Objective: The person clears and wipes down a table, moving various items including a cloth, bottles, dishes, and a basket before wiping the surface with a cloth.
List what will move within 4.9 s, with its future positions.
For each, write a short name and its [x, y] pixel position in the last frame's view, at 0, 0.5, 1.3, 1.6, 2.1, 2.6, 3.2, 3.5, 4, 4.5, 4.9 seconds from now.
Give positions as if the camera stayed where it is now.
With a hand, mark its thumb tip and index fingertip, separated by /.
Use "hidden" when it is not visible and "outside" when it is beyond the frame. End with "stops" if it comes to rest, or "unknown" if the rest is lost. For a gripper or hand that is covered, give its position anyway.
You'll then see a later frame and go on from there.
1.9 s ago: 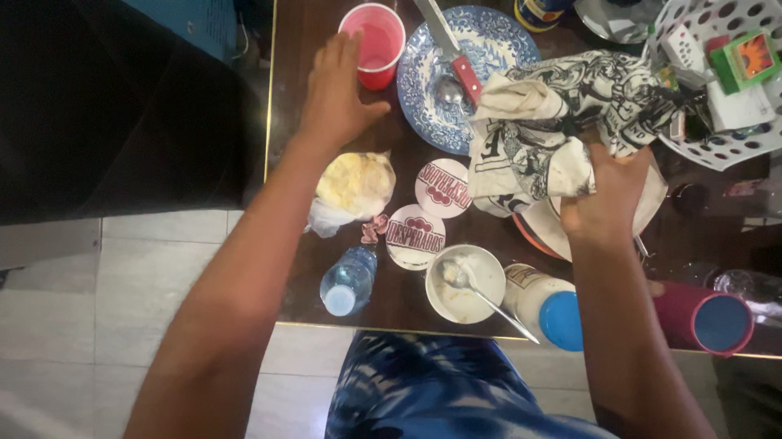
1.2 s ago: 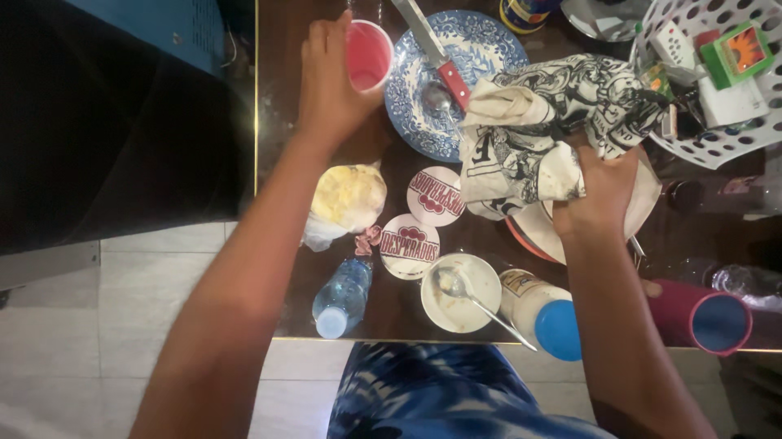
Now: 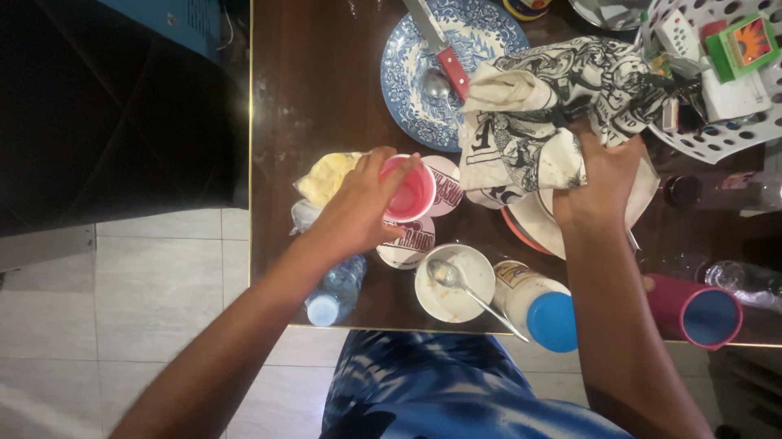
red plastic cup: [407, 190] [402, 188] [403, 175] [404, 187] [404, 188] [410, 194] stops
black and white printed cloth: [552, 116] [555, 118] [557, 118] [560, 119] [563, 120] [578, 110] [588, 90] [587, 85] [577, 94] [567, 94] [546, 99]
clear bottle with blue cap and dark blue label: hidden hidden hidden hidden hidden outside outside outside outside [256, 131] [249, 216]
left hand: [400, 233]/[417, 153] [391, 221]/[403, 147] [400, 214]/[396, 136] [403, 230]/[405, 141] [409, 212]/[398, 117] [338, 1]/outside outside outside outside [287, 163]/[224, 114] [280, 241]/[228, 200]
right hand: [573, 118]/[600, 88] [574, 118]/[598, 91] [578, 123]/[609, 98] [582, 126]/[616, 107] [583, 131]/[619, 112] [599, 117]/[625, 87] [614, 102]/[639, 73] [612, 97]/[632, 79] [596, 111]/[620, 92] [588, 107]/[616, 79] [573, 112]/[605, 93]

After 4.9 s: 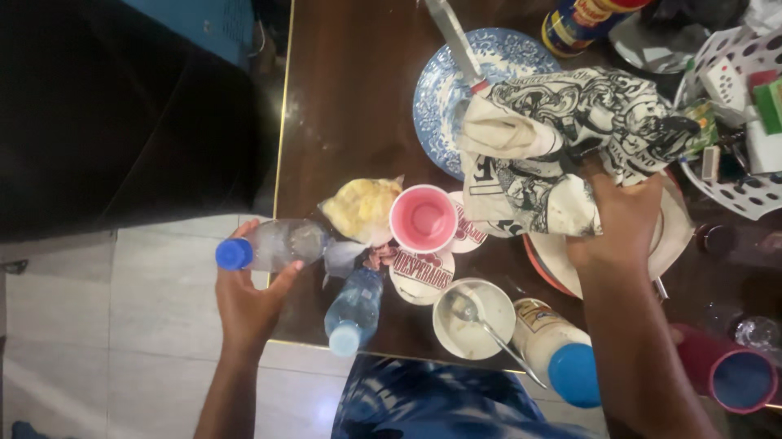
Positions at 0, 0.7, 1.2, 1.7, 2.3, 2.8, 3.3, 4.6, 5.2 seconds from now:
black and white printed cloth: [565, 144] [565, 154] [579, 155] [595, 156] [602, 152] [692, 147] [729, 159] [712, 127] [705, 120]
clear bottle with blue cap and dark blue label: [275, 245] [294, 273] [308, 263] [308, 263] [286, 283] [532, 268] [564, 223] [491, 242] [491, 242]
left hand: [300, 264]/[254, 223] [312, 306]/[271, 233] [255, 297]/[238, 167] [253, 306]/[270, 193] [267, 255]/[290, 268] [502, 337]/[496, 242] [543, 279]/[554, 208] [460, 50]/outside outside
right hand: [591, 159]/[624, 143] [588, 165]/[617, 140] [604, 173]/[639, 149] [612, 163]/[646, 135] [621, 163]/[647, 139] [706, 161]/[760, 131] [743, 174]/outside [718, 158]/[766, 126] [721, 138]/[750, 108]

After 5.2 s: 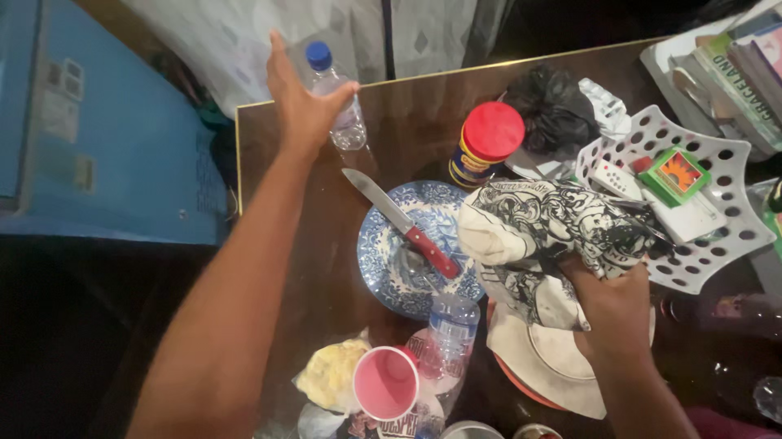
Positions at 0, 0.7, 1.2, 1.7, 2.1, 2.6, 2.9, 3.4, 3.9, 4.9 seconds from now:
black and white printed cloth: [547, 244] [603, 234] [620, 252] [552, 212] [296, 144] [279, 237] [297, 202] [287, 189] [336, 101] [373, 93]
clear bottle with blue cap and pale label: [338, 101] [449, 311] [491, 351] stops
blue patterned plate with knife and spoon: [423, 249] [423, 249] [423, 249] [423, 249] [423, 249] [423, 249] [423, 249] [423, 249] [423, 249] [334, 252]
left hand: [352, 91]/[274, 36] [424, 269]/[410, 251] [522, 310]/[486, 286] [362, 289]/[347, 258] [216, 291]/[206, 278] [199, 280]/[196, 266] [216, 265]/[208, 251] [236, 259]/[224, 243] [324, 249]/[324, 245] [275, 279]/[277, 271]
right hand: [563, 257]/[575, 229] [616, 250]/[631, 228] [635, 265]/[657, 241] [563, 228]/[600, 203] [315, 128]/[324, 109] [274, 326]/[244, 299] [272, 264]/[253, 246] [248, 246]/[235, 233] [291, 119]/[282, 113] [339, 115]/[324, 94]

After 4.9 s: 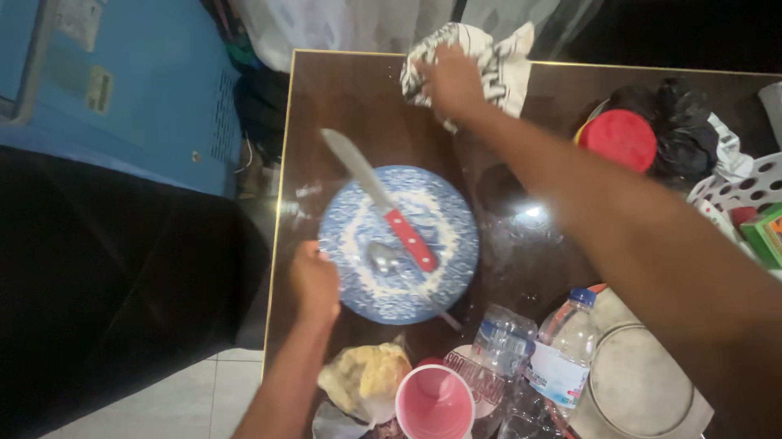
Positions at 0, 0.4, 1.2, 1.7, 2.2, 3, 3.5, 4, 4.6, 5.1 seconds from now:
black and white printed cloth: [470, 71] [430, 92] [432, 210] [468, 118] [481, 239] [480, 157] [410, 108] [424, 247] [495, 196] [529, 213]
blue patterned plate with knife and spoon: [398, 244] [301, 223] [233, 184] [285, 173] [322, 171] [322, 181] [280, 169] [295, 148] [338, 164] [356, 151]
left hand: [324, 258]/[327, 249] [228, 261]/[228, 244] [144, 247]/[154, 245] [211, 216]/[210, 197] [252, 201]/[253, 184] [255, 207]/[253, 188] [206, 205]/[199, 183] [221, 181]/[216, 164] [256, 178]/[262, 172] [292, 178]/[294, 169]
right hand: [426, 89]/[414, 61] [379, 130]/[369, 96] [433, 269]/[400, 253] [410, 138]/[409, 101] [431, 283]/[423, 235] [427, 164]/[442, 124] [348, 140]/[347, 105] [424, 313]/[386, 298] [452, 242]/[436, 201] [516, 268]/[472, 243]

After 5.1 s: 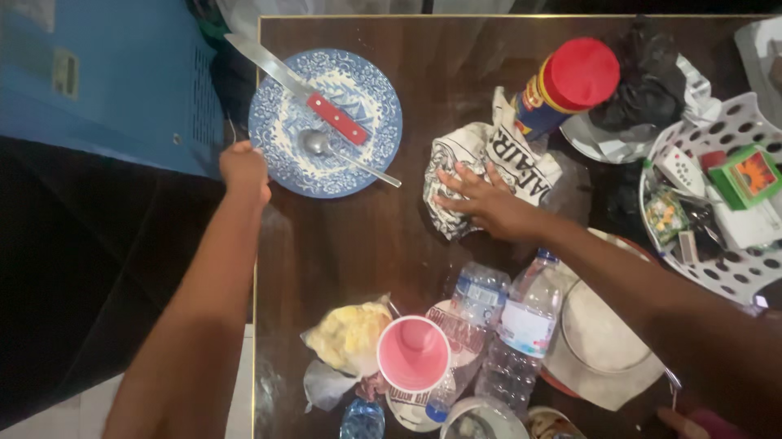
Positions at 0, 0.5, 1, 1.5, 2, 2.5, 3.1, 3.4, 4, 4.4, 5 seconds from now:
red plastic cup: [413, 354] [413, 354] [416, 345] [348, 243] [275, 101] [284, 83] [287, 92] [293, 105] [285, 109] stops
black and white printed cloth: [489, 171] [487, 174] [468, 189] [476, 202] [483, 192] [480, 188] [478, 191] [473, 198] [446, 205] [458, 212] [467, 205]
plastic bag of yellow food: [346, 341] [346, 341] [346, 341] [346, 341] [346, 341] [346, 341] [346, 341] [346, 341] [337, 341] [294, 289] [327, 54]
left hand: [261, 151]/[263, 143] [259, 175]/[262, 177] [416, 396]/[431, 308] [360, 277]/[346, 199] [300, 131]/[241, 49] [300, 111]/[257, 40] [305, 118]/[256, 44] [313, 133]/[261, 41] [329, 391]/[335, 374] [267, 266]/[275, 247] outside
right hand: [479, 226]/[436, 203] [478, 222]/[436, 194] [475, 235]/[426, 229] [491, 245]/[447, 259] [495, 244]/[447, 251] [493, 243]/[443, 251] [489, 232]/[430, 215] [490, 245]/[432, 232] [479, 236]/[438, 239] stops

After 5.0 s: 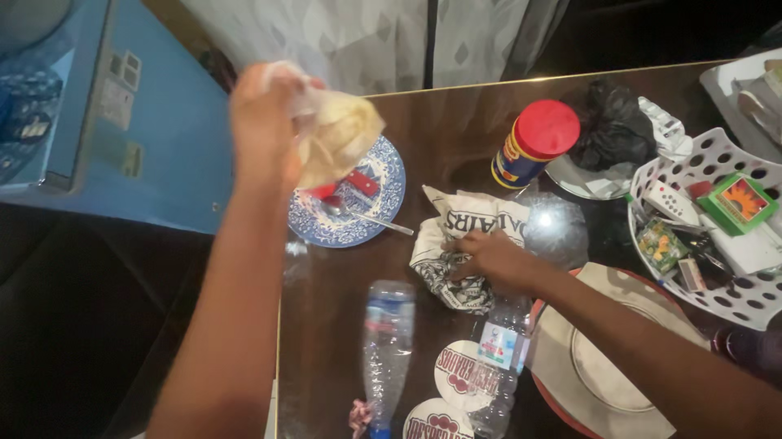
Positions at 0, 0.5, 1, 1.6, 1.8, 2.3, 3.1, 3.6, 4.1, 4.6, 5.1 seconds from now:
black and white printed cloth: [466, 244] [470, 245] [460, 243] [467, 251] [467, 251] [467, 251] [464, 280] [434, 286] [333, 303] [299, 359] [365, 340]
clear bottle with blue cap and dark blue label: [386, 354] [386, 354] [352, 365] [359, 223] [375, 189] [408, 135] [407, 176] [416, 195] stops
clear bottle with blue cap and pale label: [501, 356] [501, 356] [501, 356] [472, 372] [450, 205] [436, 177] [454, 193] stops
plastic bag of yellow food: [330, 132] [386, 160] [360, 178] stops
crumpled pink wrapper: [359, 416] [359, 416] [359, 416] [359, 416] [359, 416] [359, 416] [359, 416] [359, 416] [317, 411] outside hidden
left hand: [289, 83]/[290, 73] [362, 176]/[363, 168] [339, 372]/[369, 334] [378, 239]/[324, 207] [385, 198]/[345, 181] [424, 146]/[392, 119] [458, 175]/[431, 143] [422, 225]/[407, 206] [339, 411]/[338, 399] outside outside
right hand: [489, 277]/[453, 282] [494, 281]/[455, 282] [481, 285]/[444, 273] [501, 347]/[455, 334] [469, 200]/[430, 197] [460, 171]/[429, 131] [474, 323]/[462, 281] [428, 338]/[398, 300] [349, 330]/[329, 316] [330, 395]/[308, 390] [353, 359]/[335, 340]

